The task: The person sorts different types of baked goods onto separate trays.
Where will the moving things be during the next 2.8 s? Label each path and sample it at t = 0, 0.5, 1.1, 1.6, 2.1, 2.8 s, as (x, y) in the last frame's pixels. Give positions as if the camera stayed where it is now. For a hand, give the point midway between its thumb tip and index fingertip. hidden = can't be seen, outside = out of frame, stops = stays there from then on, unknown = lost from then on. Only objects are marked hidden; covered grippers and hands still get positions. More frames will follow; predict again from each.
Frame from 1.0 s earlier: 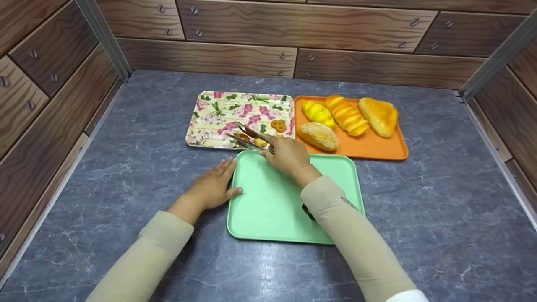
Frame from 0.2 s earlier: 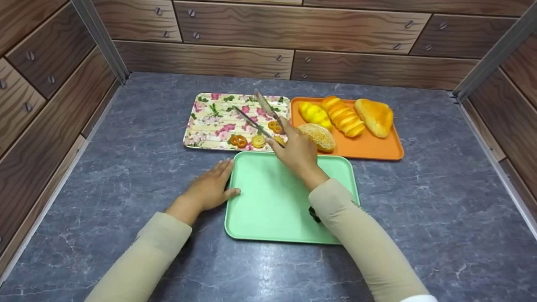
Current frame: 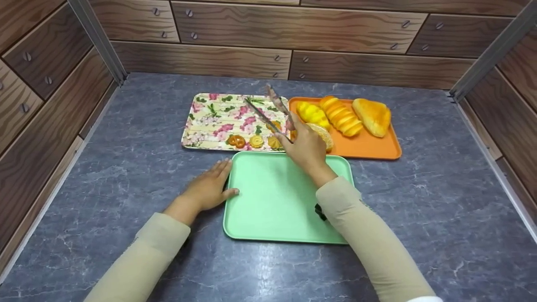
metal tongs: (276, 116) (318, 112) (349, 124) (367, 144) (375, 161) hidden
right hand: (290, 127) (329, 125) (360, 136) (378, 159) (386, 175) unknown

